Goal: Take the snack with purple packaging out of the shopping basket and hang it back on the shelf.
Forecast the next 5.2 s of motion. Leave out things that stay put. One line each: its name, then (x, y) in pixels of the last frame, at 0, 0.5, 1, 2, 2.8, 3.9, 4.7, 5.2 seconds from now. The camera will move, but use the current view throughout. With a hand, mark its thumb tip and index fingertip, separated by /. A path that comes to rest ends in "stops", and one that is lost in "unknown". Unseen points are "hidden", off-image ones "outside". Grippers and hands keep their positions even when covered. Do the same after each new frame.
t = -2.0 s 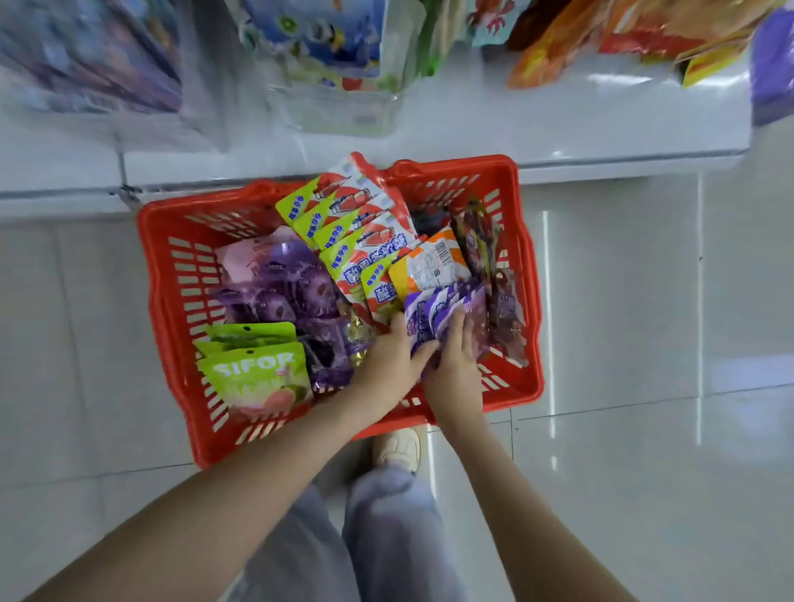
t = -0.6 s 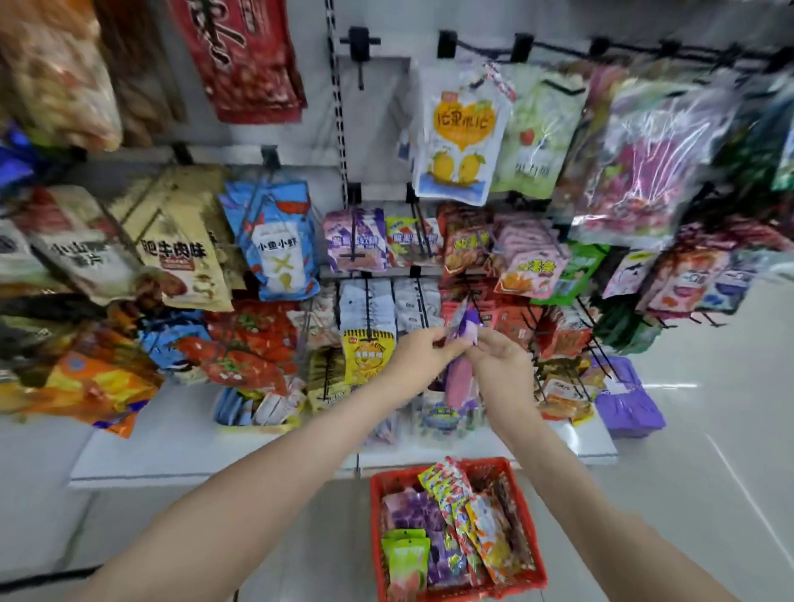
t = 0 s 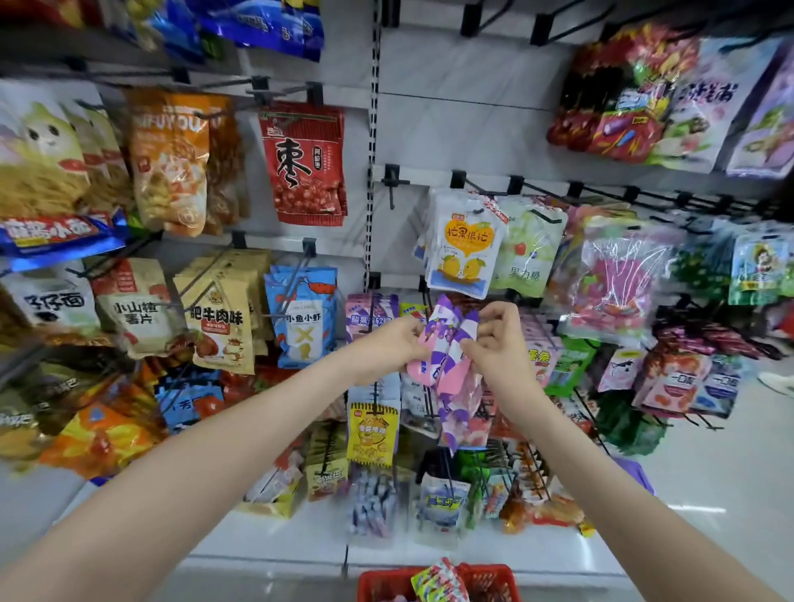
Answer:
purple gummy packet: (449, 350) (437, 372) (424, 398) (369, 408) (367, 371) (371, 329) stops
purple gummy packet: (444, 353) (442, 374) (430, 395) (353, 387) (286, 374) (301, 375) (367, 367) (355, 356)
purple gummy packet: (437, 353) (434, 381) (420, 402) (353, 400) (287, 389) (300, 391) (359, 381) (303, 405)
purple gummy packet: (459, 416) (393, 550) stops
left hand: (427, 356)/(424, 347) (429, 342)/(429, 351) (411, 363)/(414, 359) (364, 372)/(360, 375) (296, 361)/(298, 362) (304, 365)/(303, 371) (360, 350)/(355, 356) (318, 387)/(313, 389)
right hand: (465, 340)/(476, 316) (452, 348)/(436, 329) (439, 365)/(434, 360) (374, 371)/(373, 370) (383, 344)/(373, 336) (383, 311)/(380, 306) (386, 363)/(386, 364) (379, 346)/(370, 339)

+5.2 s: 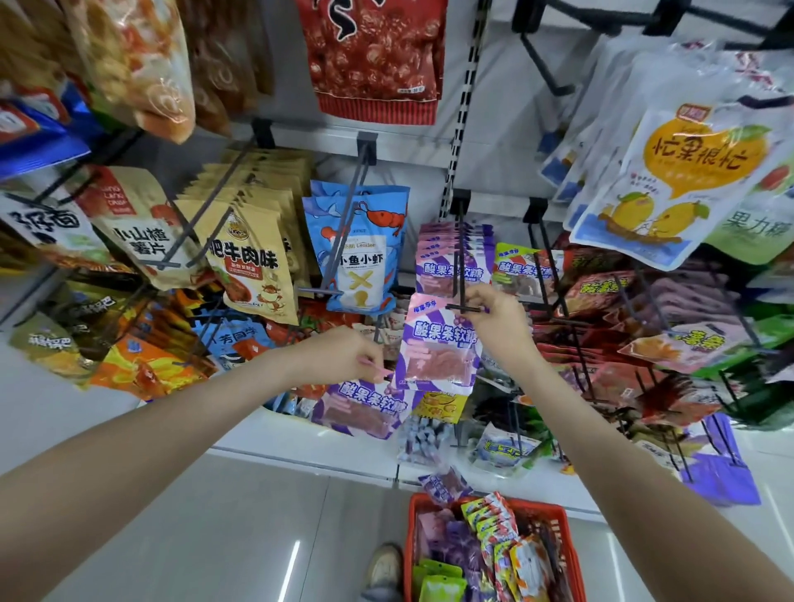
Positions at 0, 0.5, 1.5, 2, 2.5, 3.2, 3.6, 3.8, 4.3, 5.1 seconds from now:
purple gummy packet: (439, 344) (439, 324) (444, 261) (444, 261) hidden hidden hidden hidden hidden hidden
purple gummy packet: (363, 403) (395, 378) (454, 341) (449, 305) (450, 281) stops
purple gummy packet: (445, 485) (445, 485) (445, 485) (445, 485) (445, 485) (445, 485) (448, 488) (443, 504) (484, 558) (443, 362)
left hand: (383, 377)/(377, 381) (402, 348)/(393, 353) (454, 313)/(451, 316) (430, 294)/(434, 271) (427, 345)/(439, 295) (449, 539)/(462, 508) (431, 507)/(426, 509) (423, 519)/(425, 516) (455, 529)/(497, 521) (415, 345)/(396, 348)
right hand: (468, 316)/(455, 305) (470, 300)/(460, 298) (471, 312)/(464, 314) (472, 282)/(467, 289) (483, 318)/(506, 289) (513, 552)/(518, 527) (480, 540)/(483, 511) (486, 544)/(485, 516) (495, 543)/(494, 510) (460, 337)/(462, 341)

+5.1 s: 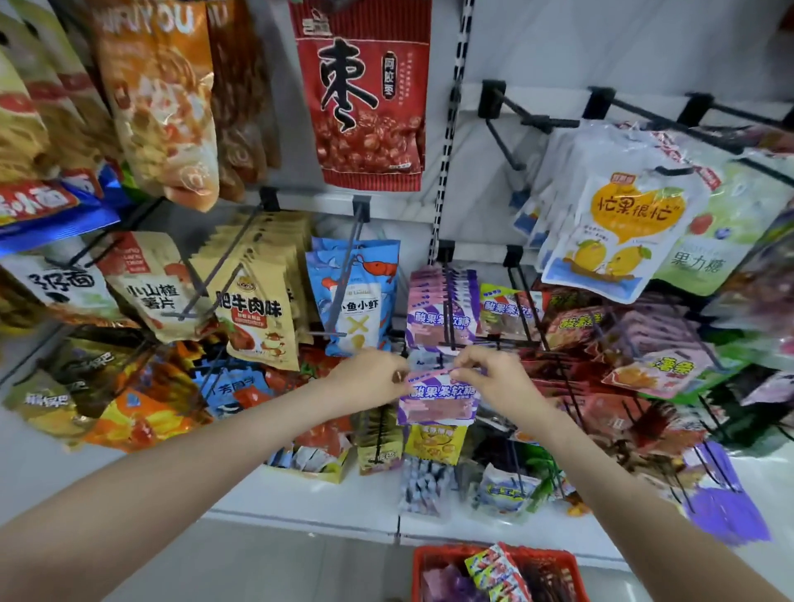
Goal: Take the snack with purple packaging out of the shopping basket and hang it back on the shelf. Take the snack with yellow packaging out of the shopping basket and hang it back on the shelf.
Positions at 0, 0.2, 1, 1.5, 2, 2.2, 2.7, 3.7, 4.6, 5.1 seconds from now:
purple gummy packet: (438, 396) (438, 389) (437, 362) (445, 320) (437, 320) stops
yellow-orange gummy packet: outside outside outside outside outside outside outside outside (539, 499) (573, 561)
red-white gummy packet with yellow corner: hidden hidden hidden hidden hidden hidden outside (606, 576) (510, 437) (493, 494)
left hand: (412, 381)/(394, 385) (423, 371)/(412, 373) (426, 328)/(416, 334) (413, 341)/(434, 299) (477, 541)/(485, 501) outside/(510, 575) outside (611, 567)/(619, 576) (532, 437)/(530, 445) (490, 474)/(482, 463)
right hand: (453, 371)/(455, 375) (450, 367)/(450, 373) (461, 340)/(452, 343) (466, 318)/(472, 297) (558, 548)/(550, 514) outside outside outside/(618, 586) (548, 441)/(555, 447) (580, 534)/(577, 536)

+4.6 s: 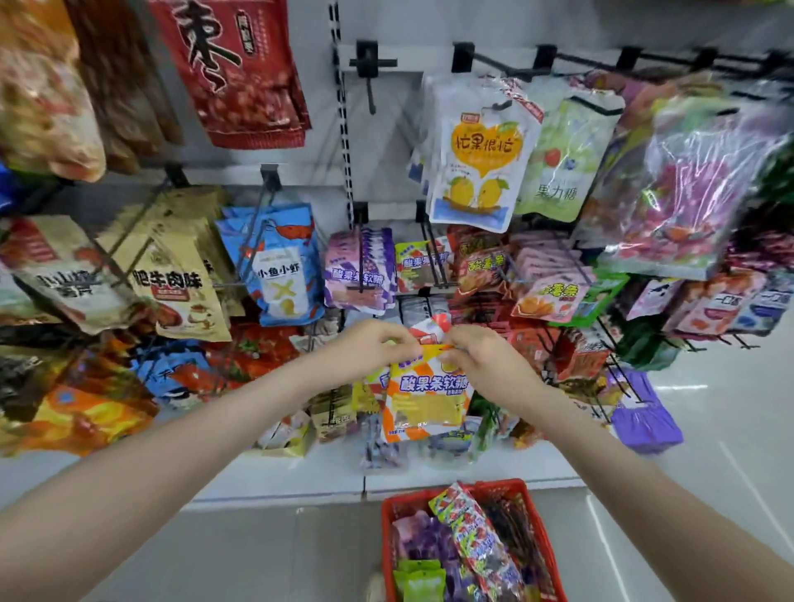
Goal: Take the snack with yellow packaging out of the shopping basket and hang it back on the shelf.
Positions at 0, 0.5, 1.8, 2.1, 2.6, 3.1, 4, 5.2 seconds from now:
yellow-orange gummy packet: (426, 395) (492, 464) (502, 564) stops
red-white gummy packet with yellow corner: (407, 354) (416, 419) (438, 491) (465, 427) (433, 346) (417, 322) (371, 356) (396, 332)
red-white gummy packet with yellow corner: hidden hidden (491, 501) (510, 450) (472, 358) (454, 337) (452, 331) (421, 286)
left hand: (422, 350)/(421, 356) (412, 402)/(407, 395) (433, 486)/(431, 485) (459, 416)/(461, 414) (462, 323)/(467, 329) (446, 298)/(453, 306) (372, 320)/(368, 330) (396, 307)/(391, 315)
right hand: (440, 353)/(446, 358) (498, 443)/(497, 446) (526, 530)/(506, 499) (542, 440)/(526, 430) (485, 323)/(480, 319) (461, 293)/(458, 285) (455, 306)/(454, 306) (447, 257)/(440, 251)

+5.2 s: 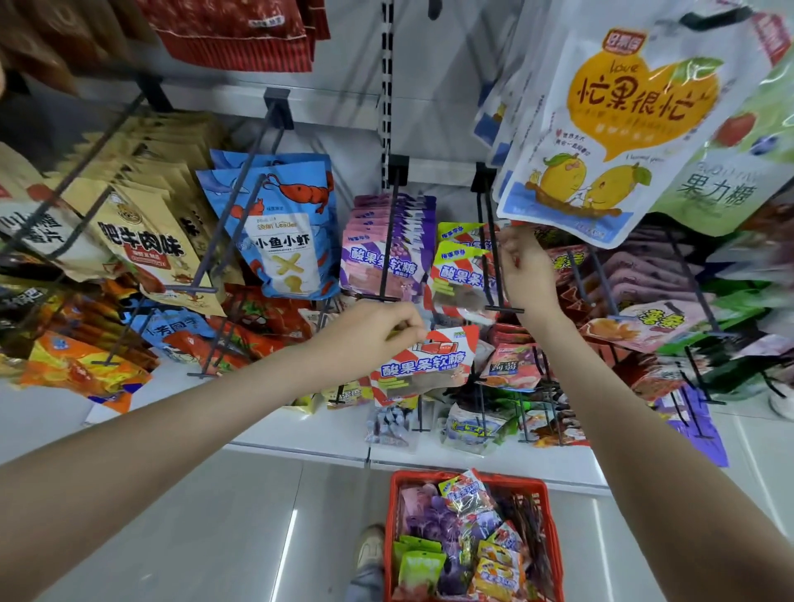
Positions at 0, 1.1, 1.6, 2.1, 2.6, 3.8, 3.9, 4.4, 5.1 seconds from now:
red-white gummy packet with yellow corner: (422, 364) (491, 371) (484, 332) (486, 285) (476, 267) stops
red-white gummy packet with yellow corner: (464, 281) (477, 262) (477, 262) (477, 262) hidden hidden hidden hidden hidden
red-white gummy packet with yellow corner: (468, 493) (468, 493) (468, 493) (468, 493) (468, 493) (475, 503) (480, 501) (495, 482) (464, 497)
lavender candy bag marked 16: hidden hidden hidden hidden hidden (473, 539) (478, 537) (557, 575) (575, 582)
lavender candy bag with clear window: hidden hidden hidden hidden hidden hidden hidden (484, 481) (421, 497)
left hand: (426, 330)/(419, 340) (488, 347)/(484, 351) (475, 302)/(479, 300) (457, 289)/(470, 262) (451, 351)/(465, 295) (464, 510)/(461, 498) (465, 509)/(467, 501) (471, 490)/(466, 489) (445, 504)/(448, 492)
right hand: (508, 251)/(499, 240) (515, 346)/(508, 346) (503, 307)/(496, 303) (504, 277)/(494, 277) (504, 322)/(532, 284) (487, 518)/(486, 512) (494, 517)/(494, 512) (562, 522)/(568, 520) (583, 533)/(586, 537)

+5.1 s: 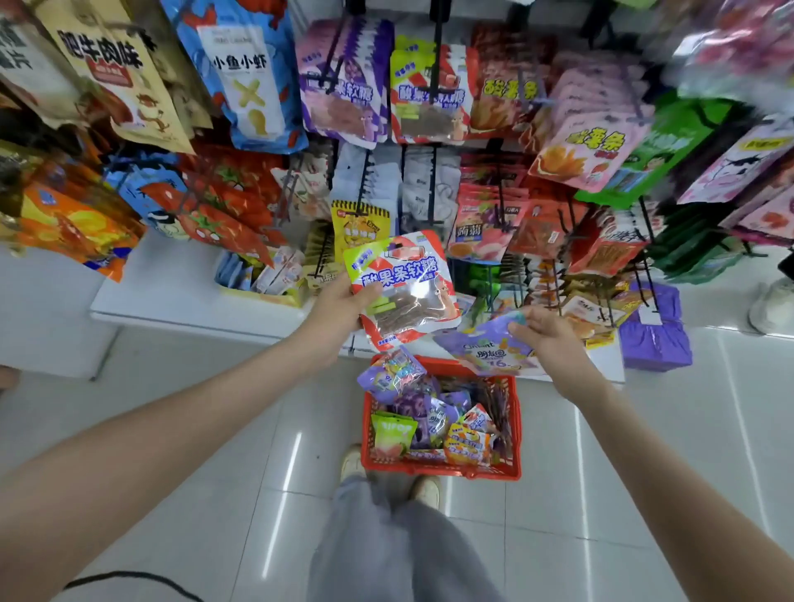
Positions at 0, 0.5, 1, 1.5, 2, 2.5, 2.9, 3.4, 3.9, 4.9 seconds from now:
red-white gummy packet with yellow corner: (402, 289) (369, 382) (397, 396) (419, 401) (448, 319) (450, 238) (391, 180) (406, 169) (418, 119) (432, 83)
red-white gummy packet with yellow corner: (478, 421) (478, 420) (479, 419) (472, 427) (477, 369) (454, 248) (399, 191) (410, 179) (422, 129) (431, 87)
lavender candy bag marked 16: (490, 346) (431, 408) (439, 423) stops
left hand: (381, 282)/(386, 277) (359, 380)/(361, 372) (388, 390)/(393, 386) (411, 394)/(415, 391) (430, 331)/(436, 327) (430, 241)/(440, 206) (384, 167)/(392, 147) (392, 142)/(394, 151) (387, 96)/(398, 73) (411, 197)/(416, 134)
right hand: (507, 325)/(508, 325) (451, 406)/(445, 396) (469, 438)/(470, 429) (473, 423)/(472, 416) (499, 339)/(496, 324) (485, 198)/(496, 167) (415, 137)/(413, 141) (425, 146)/(424, 148) (450, 104)/(442, 97) (453, 161)/(479, 124)

